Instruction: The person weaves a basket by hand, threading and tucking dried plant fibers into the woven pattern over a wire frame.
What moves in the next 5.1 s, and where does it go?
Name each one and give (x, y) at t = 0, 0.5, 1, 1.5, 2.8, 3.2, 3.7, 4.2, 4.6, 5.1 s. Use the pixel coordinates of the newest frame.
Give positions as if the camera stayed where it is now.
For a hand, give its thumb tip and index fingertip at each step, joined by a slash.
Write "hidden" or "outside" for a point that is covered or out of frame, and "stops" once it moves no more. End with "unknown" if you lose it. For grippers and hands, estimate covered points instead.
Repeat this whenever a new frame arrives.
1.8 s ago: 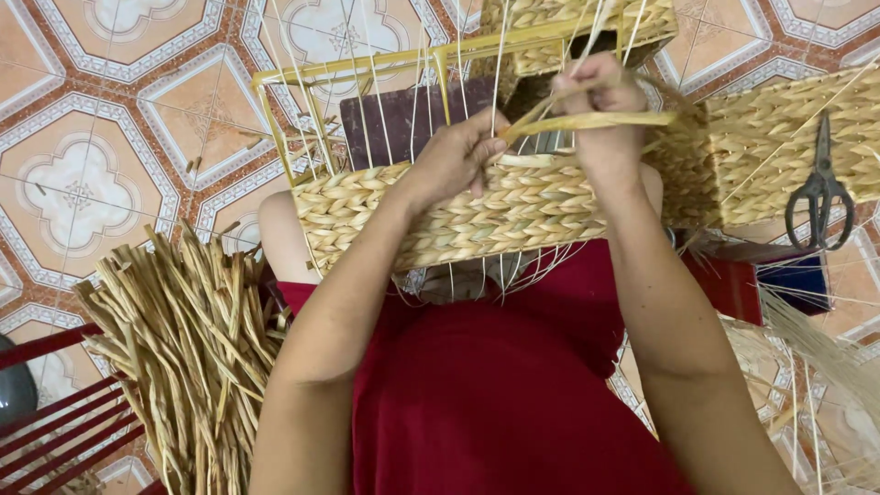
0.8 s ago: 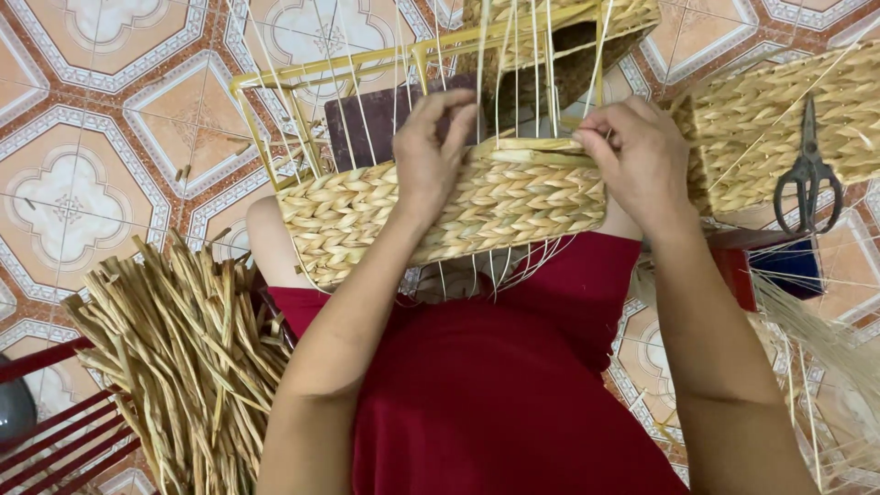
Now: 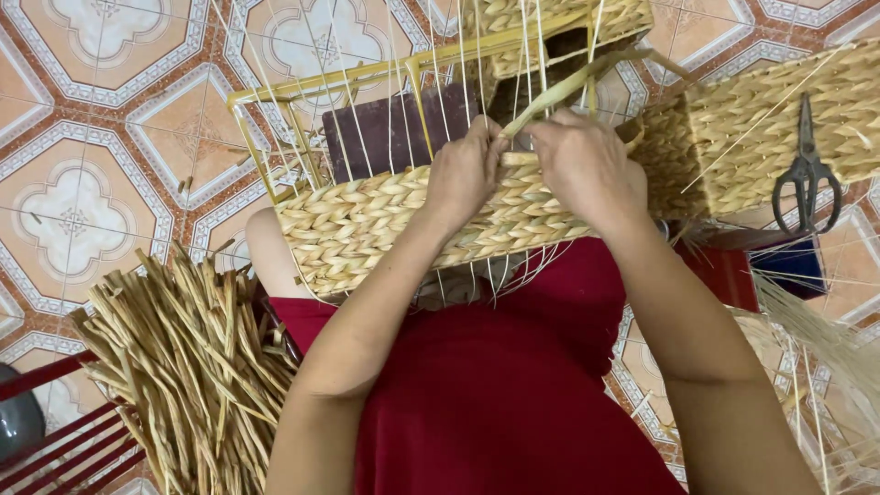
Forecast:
dried fiber strand: (523, 159) (540, 172) (555, 177) (559, 174) (593, 82) (628, 113) (561, 141) (569, 137) (594, 149) (569, 161)
dried fiber strand: (571, 85) (561, 89) (598, 107) (549, 146) (550, 157) (550, 174) (551, 167) (560, 162) (613, 121) (588, 78)
left hand: (505, 140)/(496, 143) (503, 136)/(499, 140) (500, 144)/(503, 146) (505, 121)/(507, 137) (517, 133)/(513, 132) (508, 139)/(513, 138) (503, 115)/(509, 115) (504, 129)/(511, 102) (539, 138)/(537, 132) (533, 135)/(529, 137)
right hand: (534, 136)/(525, 129) (587, 92)/(568, 89) (647, 101)/(680, 20) (579, 147)/(592, 146) (569, 90)/(563, 89) (592, 117)/(572, 105) (595, 146)/(614, 139) (579, 181)/(584, 171) (636, 109)/(641, 100) (551, 106)/(550, 95)

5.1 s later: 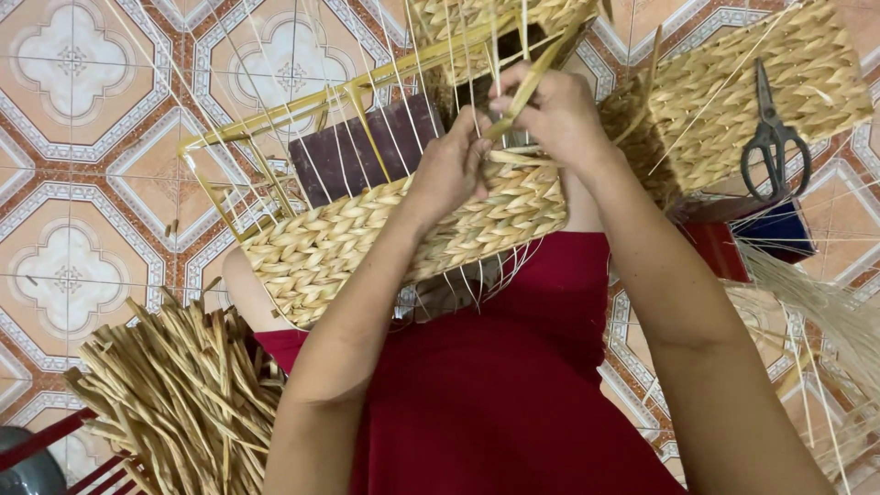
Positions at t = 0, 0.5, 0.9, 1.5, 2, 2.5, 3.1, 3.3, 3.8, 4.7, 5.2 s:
dried fiber strand: (529, 159) (544, 174) (534, 168) (539, 140) (564, 116) (559, 99) (588, 107) (540, 131) (537, 131) (549, 151) (548, 154)
dried fiber strand: (536, 76) (533, 125) (529, 139) (572, 126) (613, 114) (537, 161) (551, 167) (551, 168) (550, 160) (518, 85) (515, 50)
left hand: (491, 139)/(487, 141) (486, 141)/(490, 143) (483, 123)/(485, 125) (510, 144)/(514, 137) (506, 136)/(498, 132) (507, 120)/(499, 127) (511, 133)/(513, 125) (524, 130)/(528, 127) (489, 123)/(491, 103) (509, 122)/(500, 118) (513, 127)/(515, 127)
right hand: (505, 107)/(503, 96) (553, 111)/(541, 97) (557, 133)/(561, 125) (542, 144)/(544, 137) (521, 135)/(519, 117) (587, 102)/(575, 108) (567, 115)/(559, 115) (536, 142)/(545, 119) (558, 150)/(561, 143) (544, 84)/(527, 72) (529, 89)/(513, 74)

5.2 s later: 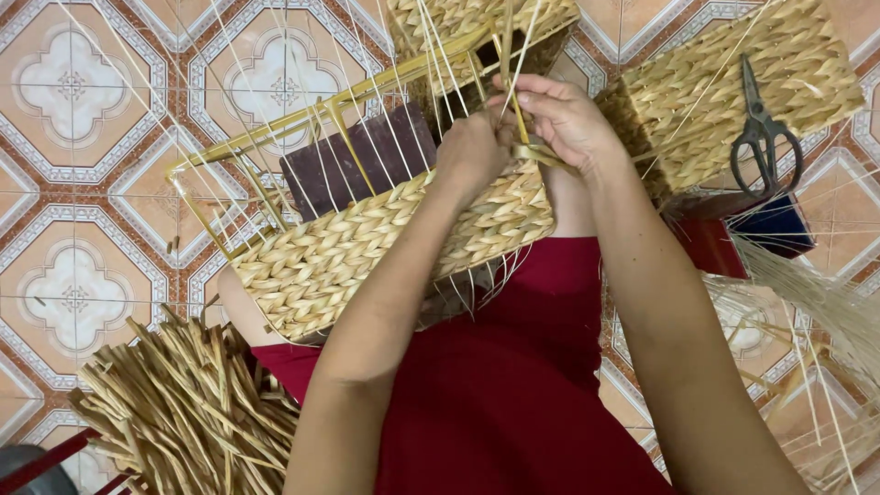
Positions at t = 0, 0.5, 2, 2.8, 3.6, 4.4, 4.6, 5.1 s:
dried fiber strand: (543, 157) (557, 162) (528, 144) (610, 134) (518, 139) (478, 158) (502, 157) (498, 193)
dried fiber strand: (506, 55) (550, 72) (471, 78) hidden (474, 72) (634, 98) (618, 120) (607, 121)
left hand: (507, 132)/(510, 131) (489, 109)/(483, 101) (518, 109)/(525, 116) (503, 118)/(494, 131) (500, 115)/(492, 113) (481, 174)/(486, 173) (494, 180)/(511, 159) (473, 236)/(485, 255)
right hand: (521, 93)/(504, 79) (596, 107)/(587, 72) (535, 138)/(535, 144) (523, 143)/(522, 130) (535, 102)/(523, 102) (530, 130)/(507, 107) (522, 131)/(502, 112) (513, 125)/(501, 126)

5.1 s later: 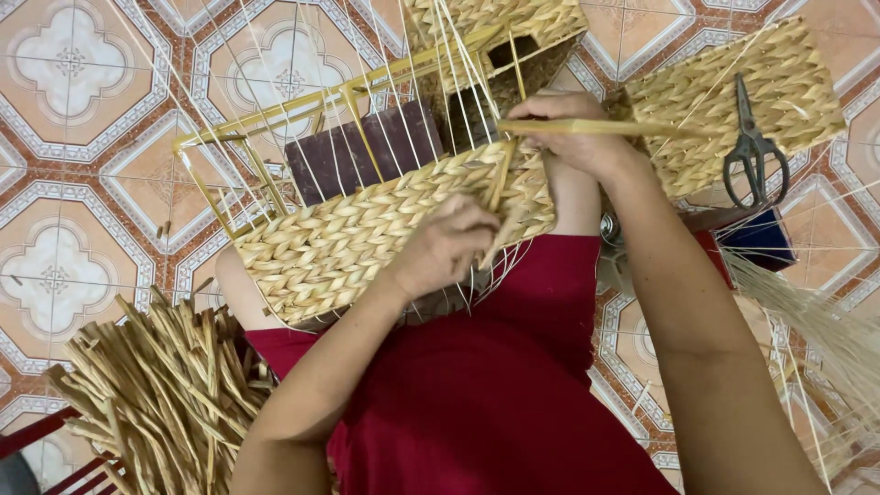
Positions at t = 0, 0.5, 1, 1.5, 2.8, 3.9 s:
dried fiber strand: (498, 193) (487, 253) (511, 262) (508, 248) hidden (308, 172)
dried fiber strand: (605, 128) (465, 87) (451, 100) (355, 116) hidden (332, 121)
left hand: (471, 233)/(483, 252) (480, 144)/(492, 142) (513, 136)/(516, 116) (479, 143)/(463, 134) (491, 135)/(495, 109) (451, 133)/(430, 119)
right hand: (515, 127)/(503, 128) (510, 121)/(514, 119) (510, 121)/(508, 124) (510, 120)/(508, 113) (490, 134)/(484, 135) (473, 140)/(472, 139)

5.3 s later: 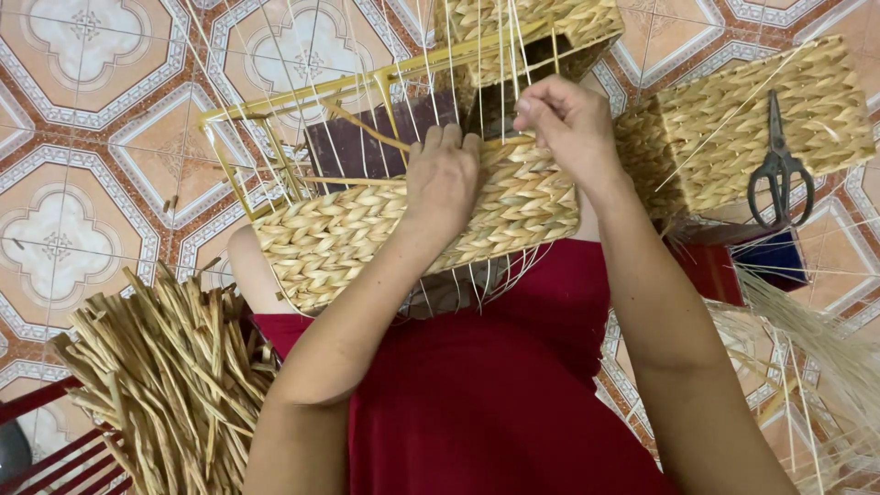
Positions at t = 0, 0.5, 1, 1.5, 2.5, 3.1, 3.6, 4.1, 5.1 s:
partly woven basket on yellow wire frame: (393, 176) (393, 176) (396, 183) (400, 186) (469, 162) (455, 157) (450, 186) (437, 176) (417, 197)
dried fiber strand: (371, 131) (408, 48) (476, 61) (477, 182) (391, 278) (391, 278) (391, 278) (391, 278) (468, 226)
dried fiber strand: (351, 180) (333, 174) hidden hidden (299, 231) (299, 231) (299, 231) (299, 231) (367, 183)
long dried fiber strand: hidden hidden hidden hidden hidden (58, 419) hidden hidden (323, 243)
left hand: (475, 170)/(469, 151) (492, 143)/(463, 131) (476, 121)/(478, 141) (462, 163)/(457, 154) (161, 303)/(151, 295) (33, 325)/(30, 329) outside outside (489, 168)/(483, 161)
right hand: (521, 107)/(515, 110) (491, 131)/(492, 128) (492, 135)/(491, 136) (498, 137)/(496, 132) (608, 152)/(609, 138) (583, 146)/(582, 135) (572, 160)/(573, 145) (560, 152)/(562, 136) (513, 152)/(514, 137)

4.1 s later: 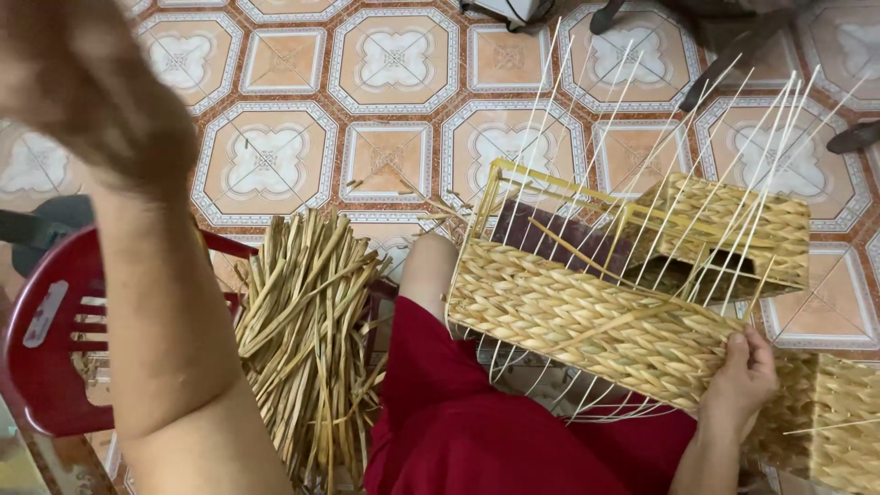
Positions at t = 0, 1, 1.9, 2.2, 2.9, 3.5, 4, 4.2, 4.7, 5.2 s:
dried fiber strand: (612, 323) (630, 339) (648, 353) (617, 353) (665, 274) (673, 234) (665, 300) hidden hidden hidden
dried fiber strand: (575, 252) (604, 258) (620, 259) (635, 256) (725, 257) (725, 257) (672, 265) (650, 263) hidden hidden
long dried fiber strand: hidden (517, 276) (527, 273) (520, 267) (491, 261) (491, 303) (505, 296) (511, 283) (533, 252) (558, 211)
left hand: outside (687, 308)/(684, 299) (681, 304)/(674, 297) (688, 330)/(689, 293) (689, 272)/(660, 255) (686, 267)/(691, 277) (653, 322)/(648, 294) (637, 293)/(642, 283) (658, 276)/(670, 264) (657, 258)/(662, 262)
right hand: (739, 335)/(744, 324) (704, 309)/(713, 299) (700, 327)/(708, 325) (696, 288)/(698, 292) (665, 287)/(668, 290) (670, 284)/(669, 283) (673, 285)/(675, 281) (687, 286)/(685, 272) (651, 290)/(649, 292) (664, 284)/(663, 279)

